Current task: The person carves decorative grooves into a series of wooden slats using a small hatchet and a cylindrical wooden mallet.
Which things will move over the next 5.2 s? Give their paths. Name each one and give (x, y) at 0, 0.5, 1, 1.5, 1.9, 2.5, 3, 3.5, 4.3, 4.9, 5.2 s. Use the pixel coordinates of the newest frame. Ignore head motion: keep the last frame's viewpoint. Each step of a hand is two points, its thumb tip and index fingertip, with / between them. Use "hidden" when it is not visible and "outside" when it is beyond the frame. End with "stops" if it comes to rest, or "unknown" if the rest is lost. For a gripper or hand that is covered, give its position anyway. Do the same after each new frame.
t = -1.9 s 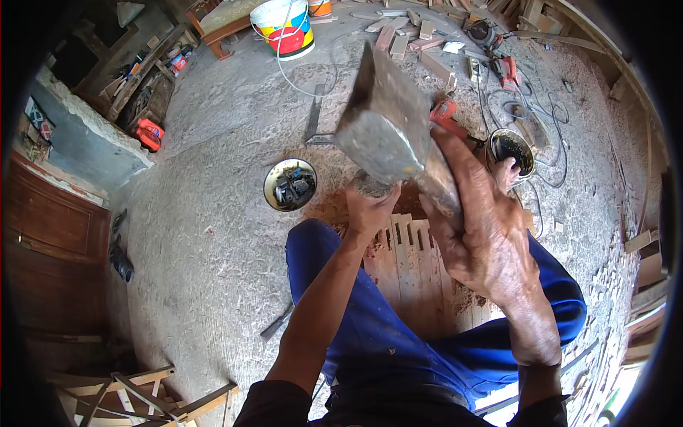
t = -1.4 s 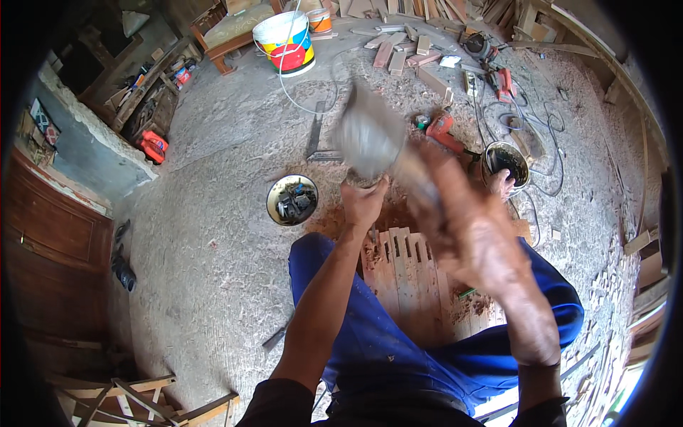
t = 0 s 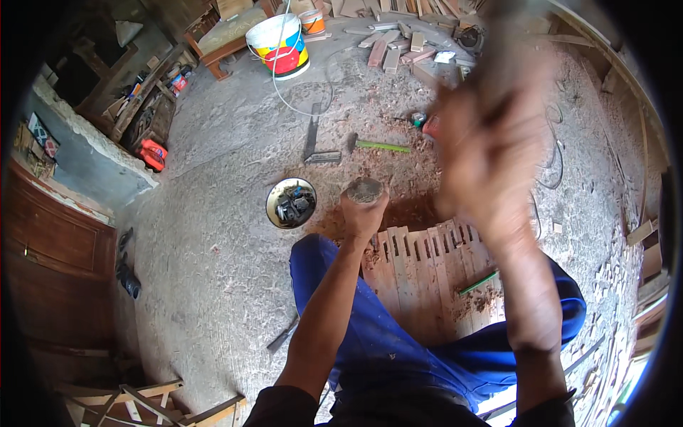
small hatchet with wooden handle: (499, 64) (514, 43) (436, 236) (426, 302) (409, 314) (436, 281) (439, 277) (439, 276) (438, 276) (430, 236) (408, 233)
chisel with round wooden handle: (365, 193) (359, 190) (358, 186) (358, 199) (313, 139) (351, 204) (351, 198) (353, 197) (361, 197) (351, 201) (351, 200)
left hand: (382, 192)/(374, 191) (376, 186)/(370, 187) (376, 182)/(372, 188) (367, 166)/(364, 172) (332, 118)/(329, 121) (374, 190)/(367, 200) (376, 189)/(369, 199) (378, 190)/(372, 198) (379, 191)/(373, 199) (375, 193)/(371, 199) (373, 198)/(370, 196)
right hand: (435, 123)/(447, 92) (455, 90)/(467, 23) (437, 265)/(440, 231) (439, 301)/(435, 293) (420, 301)/(417, 294) (429, 288)/(430, 283) (433, 287)/(434, 284) (433, 287)/(433, 284) (431, 287)/(431, 283) (416, 269)/(424, 247) (417, 265)/(419, 224)

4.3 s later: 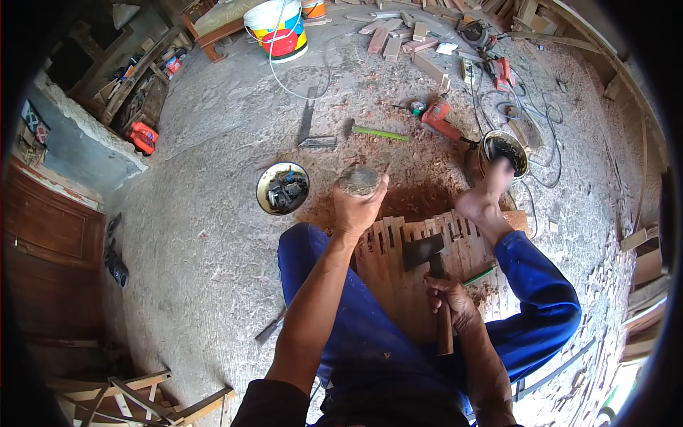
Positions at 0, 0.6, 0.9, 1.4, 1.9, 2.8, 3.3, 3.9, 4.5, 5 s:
small hatchet with wooden handle: (437, 270) (433, 229) (412, 224) (389, 208) (426, 119) (393, 209) (397, 243) (436, 238) (436, 280) (439, 284)
chisel with round wooden handle: (361, 184) (351, 186) (351, 186) (356, 186) (361, 186) (369, 229) (372, 252) (355, 169) (361, 153) (352, 171)
left hand: (381, 178)/(374, 186) (377, 179)/(372, 185) (374, 185)/(371, 182) (393, 197)/(386, 181) (382, 190)/(372, 181) (382, 200)/(369, 184) (382, 222)/(377, 212) (369, 151)/(365, 155) (382, 153)/(377, 141) (380, 166)/(369, 164)
right hand: (430, 281)/(429, 277) (418, 264)/(427, 240) (420, 259)/(424, 215) (426, 252)/(412, 199) (438, 202)/(435, 155) (436, 254)/(430, 186) (431, 269)/(411, 222) (437, 269)/(443, 231) (428, 304)/(432, 288) (430, 300)/(435, 290)

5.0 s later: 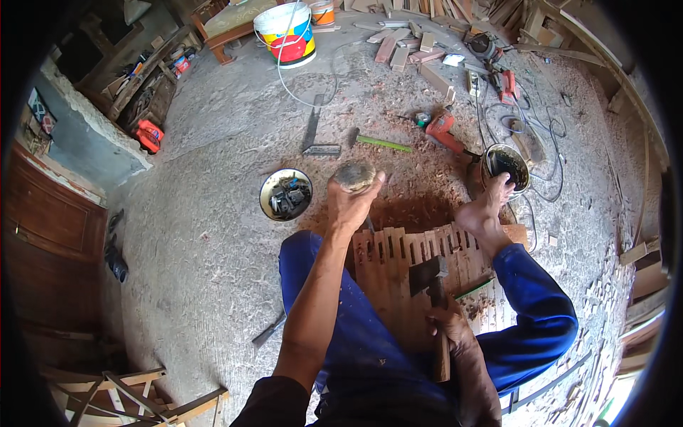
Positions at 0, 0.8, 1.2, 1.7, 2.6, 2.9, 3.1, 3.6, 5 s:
small hatchet with wooden handle: (437, 296) (435, 294) (452, 282) (387, 173) (411, 161) (408, 216) (389, 160) (428, 216) (433, 296)
chisel with round wooden handle: (355, 181) (338, 186) (336, 185) (361, 195) (366, 199) (366, 203) (362, 197) (362, 203) (336, 189)
left hand: (382, 178)/(372, 176) (363, 172)/(358, 172) (353, 175)/(351, 173) (382, 192)/(377, 184) (386, 199)/(380, 192) (393, 191)/(387, 189) (381, 169)/(378, 165) (383, 171)/(377, 178) (357, 173)/(355, 174)
right hand: (427, 311)/(432, 301) (427, 310)/(432, 301) (435, 303)/(442, 286) (419, 222)/(418, 177) (432, 238)/(425, 169) (435, 248)/(425, 205) (423, 207)/(413, 168) (425, 245)/(434, 210) (420, 309)/(428, 295)

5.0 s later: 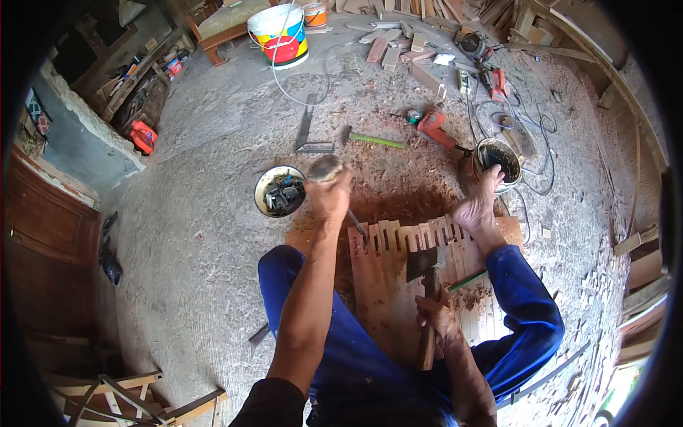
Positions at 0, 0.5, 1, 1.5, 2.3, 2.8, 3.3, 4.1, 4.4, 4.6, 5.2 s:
small hatchet with wooden handle: (430, 286) (428, 286) (430, 273) (452, 132) (397, 178) (542, 102) (401, 102) (427, 136) (418, 246) (435, 275) (428, 294)
chisel with round wooden handle: (331, 181) (336, 173) (340, 176) (352, 183) (369, 195) (358, 170) (340, 162) (365, 195) (355, 176) (370, 206) (366, 141)
left hand: (351, 166)/(349, 167) (360, 162)/(356, 155) (366, 171)/(363, 165) (377, 183)/(371, 174) (364, 181)/(359, 176) (371, 162)/(366, 161) (359, 160)/(356, 155) (380, 186)/(373, 182) (372, 178)/(368, 176) (375, 182)/(371, 182) (392, 148)/(380, 149)
right hand: (418, 300)/(424, 286) (417, 300)/(424, 284) (416, 297)/(425, 273) (444, 208)/(465, 132) (414, 213)/(405, 167) (498, 89)/(516, 8) (427, 164)/(421, 91) (433, 202)/(431, 146) (423, 275)/(430, 236) (425, 301)/(438, 271) (416, 313)/(429, 296)

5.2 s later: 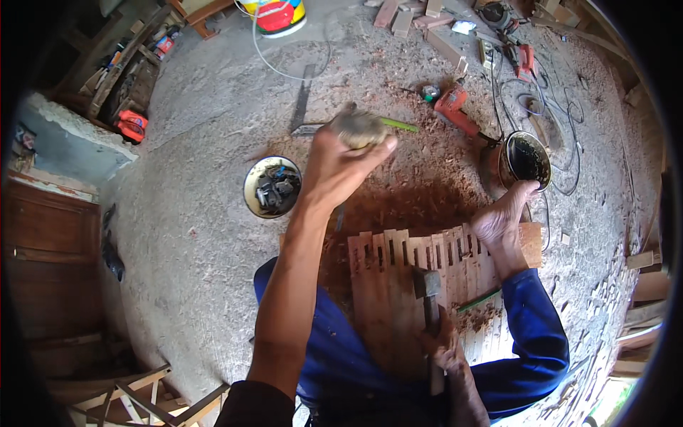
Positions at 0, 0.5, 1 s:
chisel with round wooden handle: (356, 141) (318, 198) (350, 209)
left hand: (392, 151)/(376, 150) (350, 189)/(343, 193) (375, 206)/(363, 199)

